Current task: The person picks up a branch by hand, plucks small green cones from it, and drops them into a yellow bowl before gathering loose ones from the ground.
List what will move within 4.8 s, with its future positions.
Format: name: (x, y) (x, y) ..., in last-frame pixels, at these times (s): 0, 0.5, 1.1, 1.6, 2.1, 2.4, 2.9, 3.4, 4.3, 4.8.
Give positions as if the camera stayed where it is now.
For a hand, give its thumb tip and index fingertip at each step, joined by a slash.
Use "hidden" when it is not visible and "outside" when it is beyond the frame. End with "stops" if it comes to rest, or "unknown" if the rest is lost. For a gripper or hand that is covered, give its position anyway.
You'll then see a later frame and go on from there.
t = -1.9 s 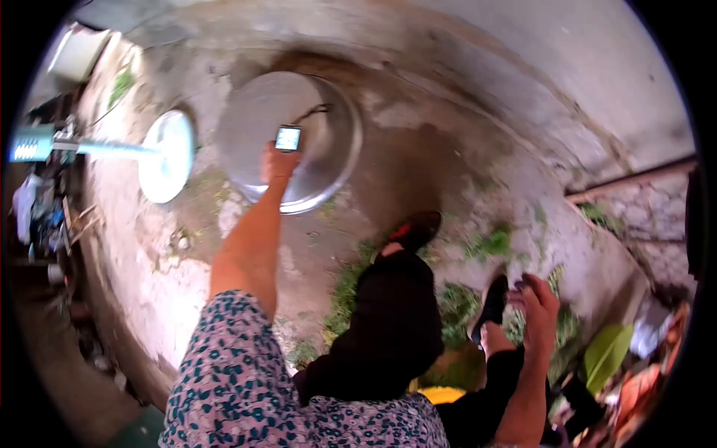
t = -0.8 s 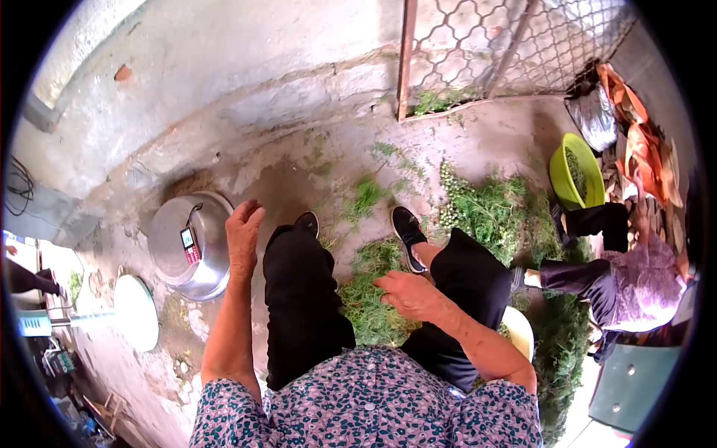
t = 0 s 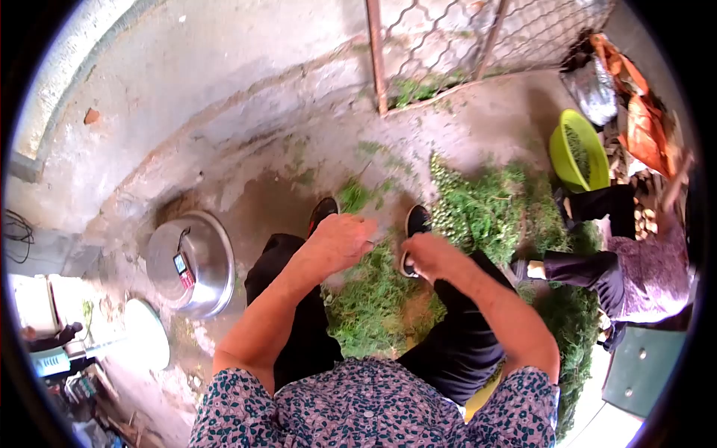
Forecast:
small cypress branch with cones: (417, 90) (417, 90) (417, 90) (417, 90) (410, 89) (411, 101) (391, 185) (397, 346) (352, 378) (367, 362)
bright green cypress sprig: (355, 195) (355, 195) (352, 224) (363, 232) (363, 232) (363, 232) (363, 232) hidden hidden hidden
left hand: (370, 248)/(367, 235) (341, 252)/(351, 236) (340, 237)/(350, 218) (340, 235)/(348, 220) (348, 232)/(351, 217) (349, 222)/(358, 202) (324, 203)/(333, 185) (369, 354)/(401, 346) (360, 390)/(366, 389) (375, 376)/(381, 372)
right hand: (414, 263)/(413, 257) (399, 186)/(398, 181) (363, 219)/(359, 205) (394, 112)/(405, 99) (398, 95)/(407, 85) (401, 112)/(406, 101) (410, 202)/(411, 191) (430, 340)/(416, 324) (374, 388)/(364, 373) (397, 365)/(388, 352)

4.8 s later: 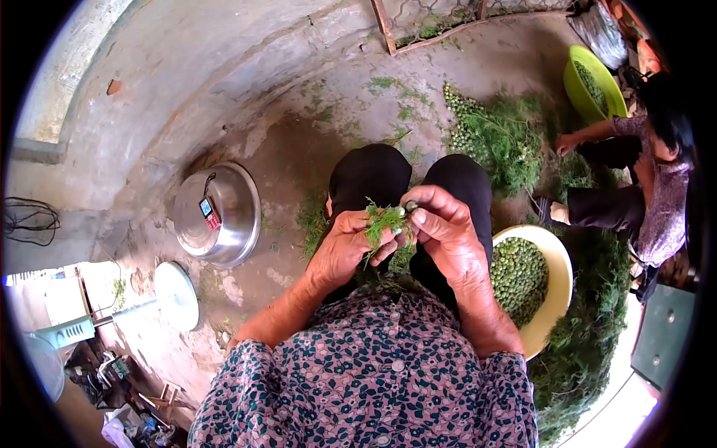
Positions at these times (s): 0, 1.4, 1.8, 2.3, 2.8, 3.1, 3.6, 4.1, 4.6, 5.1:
small cypress branch with cones: (387, 222) (383, 209) (371, 190) (376, 201) (388, 224) (387, 233) (385, 207) (380, 215) (284, 204) (288, 191)
left hand: (394, 230)/(402, 236) (388, 217)/(399, 224) (380, 203)/(387, 214) (384, 212)/(391, 219) (393, 238)/(386, 234) (388, 238)/(381, 237) (386, 214)/(374, 222) (389, 213)/(379, 219) (255, 141)/(282, 145) (263, 127)/(281, 130)
right hand: (418, 213)/(407, 201) (400, 201)/(391, 199) (410, 208)/(412, 195) (408, 198)/(404, 202) (393, 209)/(383, 204) (387, 219)/(383, 216) (430, 185)/(421, 180) (384, 205)/(384, 196) (543, 206)/(541, 193) (548, 231)/(552, 221)

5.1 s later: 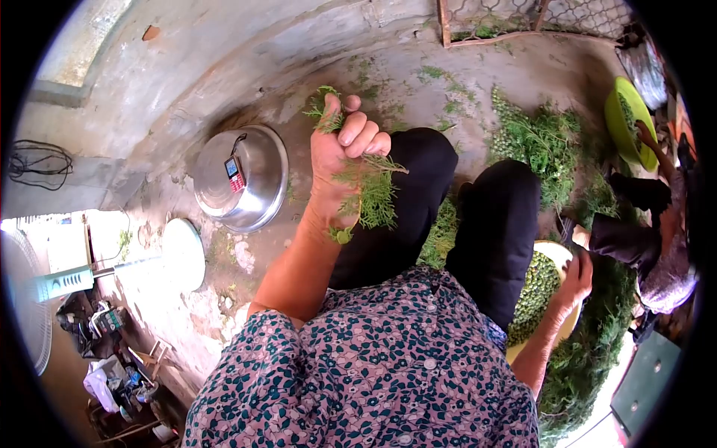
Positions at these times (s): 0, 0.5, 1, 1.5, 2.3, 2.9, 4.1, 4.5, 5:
small cypress branch with cones: (358, 174) (430, 196) (454, 181) (453, 185) (446, 197) (406, 179) (521, 218) (593, 342) hidden
left hand: (331, 96)/(353, 103) (427, 126)/(442, 142) (473, 195)/(477, 184) (469, 195)/(475, 202) (460, 205)/(463, 229) (412, 147)/(430, 155) (435, 139)/(445, 141) (432, 144)/(443, 148) (416, 131)/(427, 134)
right hand: (577, 259)/(582, 250) (455, 209)/(458, 204) (471, 199)/(466, 199) (497, 191)/(494, 177) (499, 202)/(485, 193) (571, 264)/(573, 254) (531, 264)/(531, 256) (586, 350)/(587, 346) (515, 268)/(512, 262)

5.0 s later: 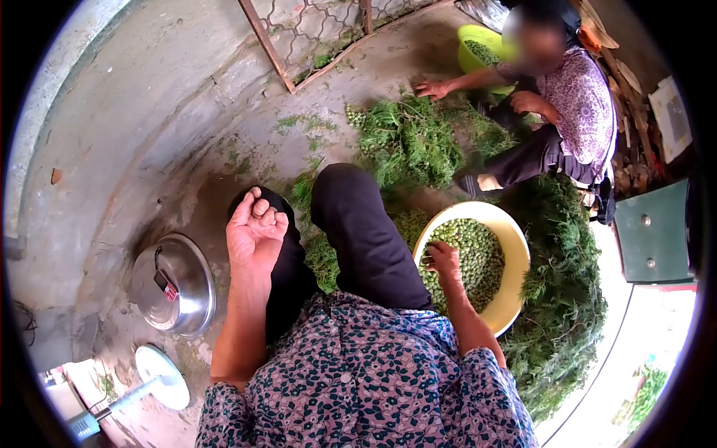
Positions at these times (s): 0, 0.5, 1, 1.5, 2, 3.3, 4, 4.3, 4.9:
large forked cypress branch: hidden hidden (392, 201) (384, 165) (388, 130) (265, 69) (258, 89) (278, 84) (271, 69)
left hand: (248, 194)/(256, 192) (254, 130)/(262, 130) (278, 104)/(283, 105) (281, 92)/(288, 95) (293, 96)/(298, 99) (260, 77)/(251, 60) (264, 79)/(256, 63) (277, 80)/(278, 75) (269, 71)/(273, 71)
right hand: (431, 248)/(427, 244) (391, 250)/(388, 250) (380, 212)/(375, 207) (383, 183)/(396, 176) (408, 113)/(406, 116) (277, 91)/(295, 68) (273, 83)/(273, 82) (287, 74)/(289, 72) (293, 61)/(294, 49)

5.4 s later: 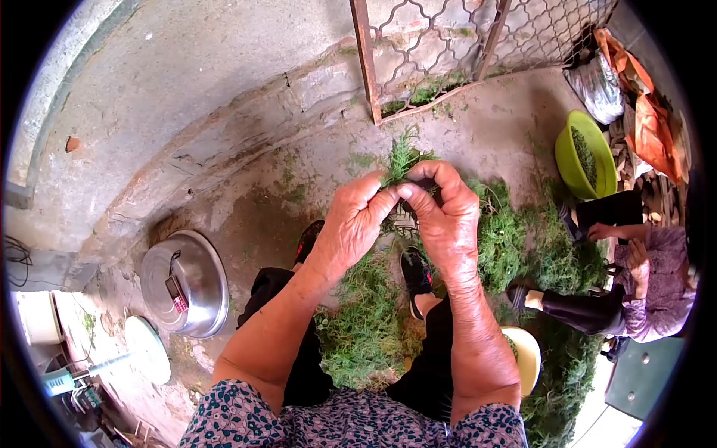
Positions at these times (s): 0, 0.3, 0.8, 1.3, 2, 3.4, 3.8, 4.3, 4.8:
large forked cypress branch: (401, 179) (397, 177) (395, 185) (396, 191) (390, 181) (384, 185) (372, 199) (342, 196) (352, 194)
handful of small green cones: hidden hidden hidden hidden (420, 198) hidden (420, 185) (390, 245) hidden
left hand: (400, 192)/(395, 191) (393, 189)/(400, 191) (394, 192)/(387, 208) (396, 197)/(396, 196) (393, 191)/(393, 191) (397, 198)/(391, 201) (390, 186)/(389, 189) (303, 148)/(321, 158) (274, 146)/(298, 169)
right hand: (403, 189)/(413, 176) (422, 174)/(420, 172) (446, 167)/(445, 154) (402, 197)/(403, 172) (433, 173)/(420, 171) (422, 186)/(424, 166) (434, 172)/(423, 168) (385, 213)/(384, 233) (366, 212)/(371, 224)

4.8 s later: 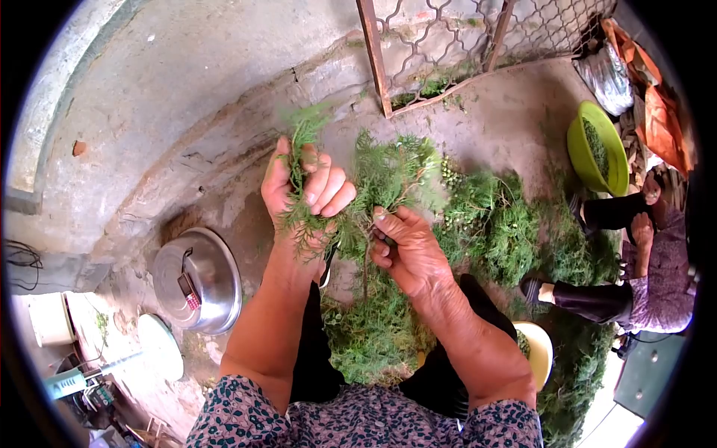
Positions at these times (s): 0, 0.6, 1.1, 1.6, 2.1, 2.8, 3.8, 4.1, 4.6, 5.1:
large forked cypress branch: (364, 190) (406, 170) (384, 179) (406, 177) (396, 180) (396, 180) (391, 232) (395, 233) (393, 225) (376, 201)
handful of small green cones: hidden hidden hidden hidden hidden hidden (443, 198) (448, 192) (455, 184) hidden
left hand: (283, 143)/(308, 166) (303, 131)/(290, 113) (372, 156)/(371, 143) (348, 140)/(334, 125) (373, 155)/(374, 152) (373, 155)/(365, 171) (406, 197)/(406, 200) (407, 195)/(408, 208) (372, 162)/(381, 187) (332, 144)/(346, 165)
right hand: (379, 208)/(383, 220) (398, 202)/(415, 218) (373, 228)/(374, 234) (391, 205)/(399, 220) (384, 218)/(388, 228) (388, 214)/(388, 222) (445, 167)/(437, 159) (425, 176)/(417, 175) (467, 161)/(459, 154) (382, 219)/(385, 223)

